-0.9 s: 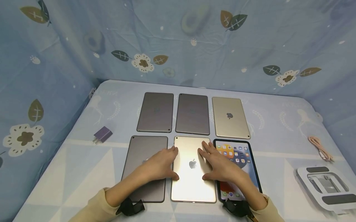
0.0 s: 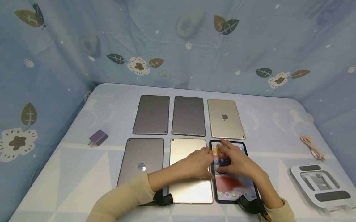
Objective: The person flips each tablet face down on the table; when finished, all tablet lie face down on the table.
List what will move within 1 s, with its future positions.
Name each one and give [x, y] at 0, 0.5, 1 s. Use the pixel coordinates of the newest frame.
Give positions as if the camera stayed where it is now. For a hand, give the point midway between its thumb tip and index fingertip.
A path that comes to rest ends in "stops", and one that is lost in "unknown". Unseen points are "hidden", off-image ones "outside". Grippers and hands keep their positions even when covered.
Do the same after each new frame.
left hand: [211, 166] [213, 170] [214, 173]
right hand: [216, 157] [239, 156] [244, 153]

